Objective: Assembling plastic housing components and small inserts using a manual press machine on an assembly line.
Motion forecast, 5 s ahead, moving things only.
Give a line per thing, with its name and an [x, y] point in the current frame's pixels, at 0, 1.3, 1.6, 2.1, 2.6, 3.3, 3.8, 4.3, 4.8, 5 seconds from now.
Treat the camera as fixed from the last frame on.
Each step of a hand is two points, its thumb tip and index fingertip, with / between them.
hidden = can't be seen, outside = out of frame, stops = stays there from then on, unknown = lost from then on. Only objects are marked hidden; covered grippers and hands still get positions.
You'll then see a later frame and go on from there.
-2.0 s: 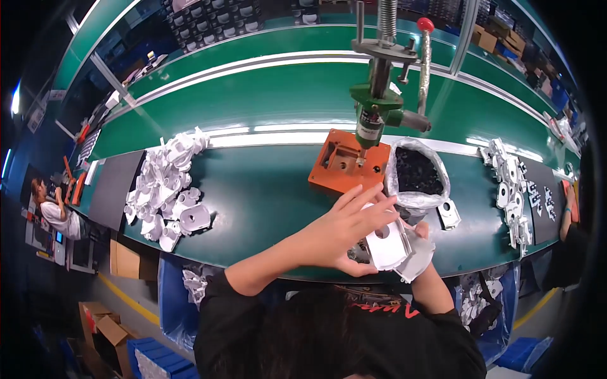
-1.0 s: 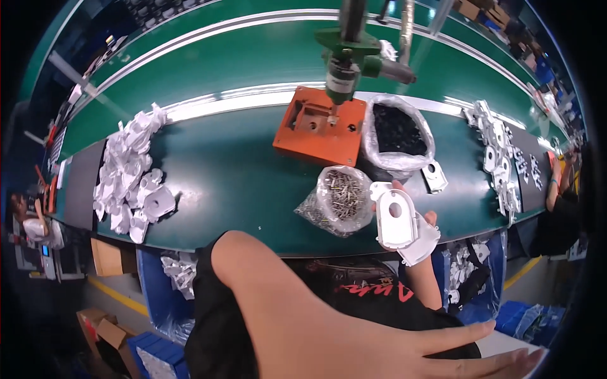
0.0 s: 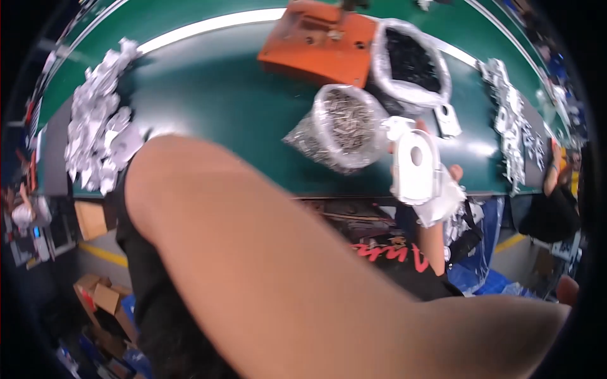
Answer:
white plastic housing assembly: [420, 171] [411, 162] [407, 136] [379, 89] [390, 95] [395, 80] [317, 33] [312, 34] [316, 33] [317, 32]
left hand: outside outside [353, 105]/[341, 76] [363, 94]/[366, 80] [358, 94]/[371, 81] [381, 110]/[371, 87] [304, 45]/[311, 35] [310, 49]/[309, 40] unknown
right hand: [461, 173]/[409, 119] [456, 164]/[397, 102] [438, 163]/[396, 88] [368, 122]/[382, 41] [378, 116]/[397, 39] [406, 86]/[411, 43] [414, 71]/[415, 65] [416, 51]/[418, 48] [411, 68]/[408, 56] [411, 60]/[408, 45]

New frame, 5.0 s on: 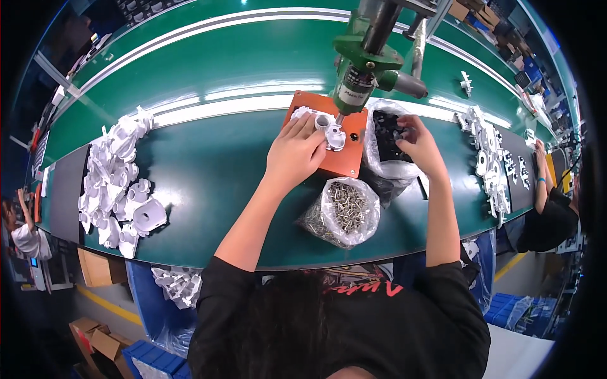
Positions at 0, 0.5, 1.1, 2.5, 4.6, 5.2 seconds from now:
white plastic housing assembly: [323, 127] [322, 129] [320, 130] [322, 129] [335, 123] [298, 67]
press lever with red knob: [419, 38] [419, 38] [419, 38] [419, 38] [488, 64] [418, 35]
small black round insert: [401, 134] [332, 128] [334, 132] [334, 132] [334, 132] hidden
left hand: [321, 141]/[318, 135] [321, 141]/[318, 134] [318, 141]/[316, 133] [321, 141]/[319, 133] [331, 132]/[323, 109] [286, 79]/[275, 62]
right hand: [400, 139]/[397, 126] [341, 131]/[343, 126] [351, 189]/[351, 184] [353, 126]/[354, 128] [507, 70]/[497, 66] [490, 161]/[495, 158]

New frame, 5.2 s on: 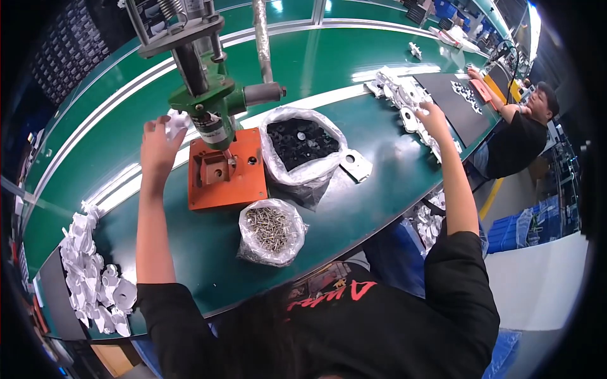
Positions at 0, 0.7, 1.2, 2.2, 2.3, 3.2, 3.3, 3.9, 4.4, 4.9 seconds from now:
white plastic housing assembly: [177, 124] [302, 69] stops
white plastic housing with socket: [124, 295] [127, 294] [124, 283] [290, 205] [291, 204] [287, 216] [286, 217] [289, 225] [308, 217] [234, 188]
white plastic cover plate: [414, 118] [414, 113] [418, 115] [317, 179] [317, 182] [296, 209] [296, 210] [299, 218] hidden hidden
left hand: [180, 134]/[167, 122] [136, 292]/[114, 285] [116, 269]/[120, 274] [326, 220]/[283, 181] [326, 221]/[283, 181] [318, 237]/[277, 206] [317, 238]/[276, 208] [295, 222]/[278, 217] [309, 250]/[292, 218] [223, 202]/[221, 197]
right hand: [415, 113]/[420, 107] [419, 128]/[423, 112] [415, 111]/[420, 104] [317, 182]/[305, 168] [315, 185]/[303, 170] [296, 199]/[281, 189] [295, 201]/[281, 188] [297, 212]/[282, 190] [316, 179]/[280, 196] [298, 143]/[296, 136]

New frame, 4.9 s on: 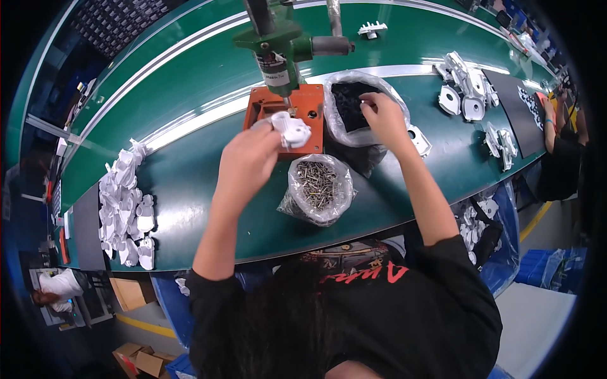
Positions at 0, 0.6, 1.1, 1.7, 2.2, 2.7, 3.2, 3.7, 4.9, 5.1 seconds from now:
white plastic housing with socket: [287, 130] [270, 110] [267, 115] [253, 119] [253, 121] [257, 119] [251, 121] [246, 122] stops
press lever with red knob: [334, 9] [334, 9] [334, 9] [334, 9] [334, 9] [334, 9] [334, 9] [334, 9] [334, 9] outside
small black round insert: hidden [365, 93] [295, 108] [289, 112] [284, 115] stops
left hand: [273, 149]/[272, 143] [270, 126]/[271, 120] [277, 130]/[273, 128] [279, 130]/[275, 127] [277, 131]/[274, 128] [278, 130]/[275, 128] [279, 131]/[277, 125] stops
right hand: [360, 106]/[359, 98] [367, 97]/[365, 90] [301, 108]/[298, 100] [296, 113]/[297, 108] [307, 158]/[305, 152] [314, 180]/[312, 174] [315, 123]/[308, 120] [299, 107]/[299, 98] [367, 55]/[361, 45] outside

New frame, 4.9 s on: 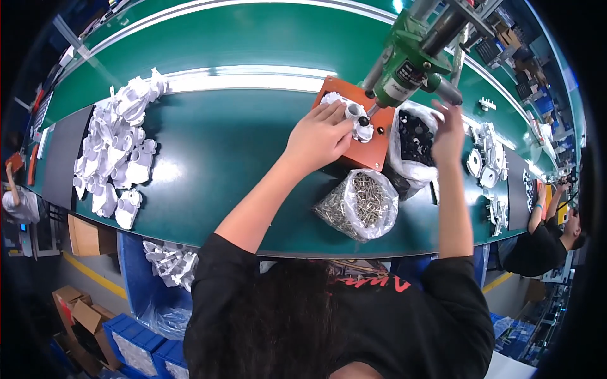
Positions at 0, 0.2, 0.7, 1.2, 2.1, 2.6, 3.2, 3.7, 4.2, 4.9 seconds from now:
white plastic housing with socket: [351, 117] [351, 116] [347, 117] [356, 117] [337, 85] [410, 49] stops
white plastic housing with socket: [128, 208] [128, 208] [128, 208] [128, 208] [128, 208] [128, 208] [151, 193] [349, 193] [416, 219] [389, 210]
white plastic cover plate: [474, 163] [474, 163] [474, 163] [474, 163] [474, 163] [474, 163] [471, 139] [458, 225] [460, 242] [442, 225]
press lever with red knob: [460, 52] [461, 45] [482, 156] [483, 61] [454, 61] stops
left hand: [343, 132]/[343, 124] [346, 133]/[345, 125] [340, 132]/[340, 126] [345, 132]/[342, 105] [335, 91]/[318, 72] [234, 95]/[216, 74] [147, 193]/[141, 185] [322, 185]/[328, 166] [415, 217]/[416, 199] [390, 199]/[397, 190]
right hand: [441, 102]/[437, 90] [479, 10]/[470, 3] [470, 302]/[456, 273] [506, 59]/[482, 34] [455, 166]/[466, 158] [456, 157]/[466, 145] [460, 141]/[468, 140] [457, 219]/[442, 198] [440, 233]/[431, 233] [416, 216]/[413, 217]

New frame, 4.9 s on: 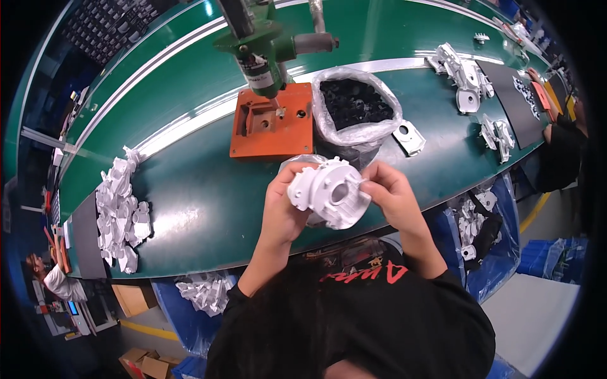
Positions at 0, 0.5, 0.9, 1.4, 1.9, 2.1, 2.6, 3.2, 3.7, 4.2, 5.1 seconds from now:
white plastic housing with socket: [318, 189] [308, 162] [266, 129] [269, 112] [266, 115] stops
white plastic cover plate: [340, 193] [324, 174] hidden hidden hidden hidden hidden hidden hidden hidden hidden
small black round insert: hidden hidden hidden [357, 87] [285, 109] [283, 110] stops
small metal pin: hidden hidden hidden hidden hidden hidden hidden hidden [319, 174] [287, 108] [286, 107]
left hand: [305, 180]/[316, 167] [304, 179]/[300, 162] [257, 149]/[250, 141] [263, 127]/[258, 122] [271, 129]/[264, 127] stops
right hand: [360, 184]/[361, 186] [349, 177]/[345, 172] [362, 93]/[366, 92] [353, 86]/[356, 83] [290, 106]/[292, 103] [288, 107]/[292, 105] [289, 108]/[297, 100] [314, 180]/[317, 175] [313, 173]/[316, 169] [288, 107]/[291, 102] [285, 110]/[283, 99]

